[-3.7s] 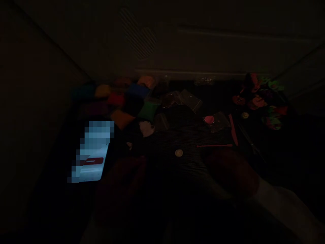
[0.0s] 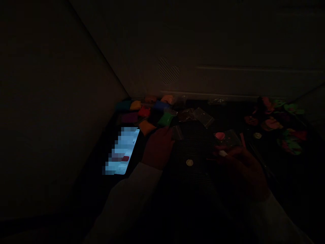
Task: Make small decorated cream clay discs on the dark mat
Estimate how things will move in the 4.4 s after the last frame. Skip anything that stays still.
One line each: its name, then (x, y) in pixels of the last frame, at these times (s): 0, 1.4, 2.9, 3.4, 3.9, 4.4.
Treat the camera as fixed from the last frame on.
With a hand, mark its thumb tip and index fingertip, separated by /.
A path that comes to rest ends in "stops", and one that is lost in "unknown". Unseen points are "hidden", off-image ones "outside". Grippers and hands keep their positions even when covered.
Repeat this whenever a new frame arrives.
small lump of cream clay: (222, 153) (248, 221) hidden hidden hidden (235, 228)
clear zip bag of cream clay: (174, 133) (186, 240) (190, 181) (192, 187) (187, 177) (192, 182)
left hand: (174, 140)/(175, 133) (202, 220)/(190, 214) (196, 208)/(193, 206) (190, 203)/(193, 210) (190, 195)/(195, 204) (198, 222)/(208, 223)
right hand: (224, 155)/(226, 158) (213, 209)/(204, 197) (195, 214)/(199, 209) (196, 217)/(203, 217) (196, 197)/(194, 195) (210, 209)/(205, 211)

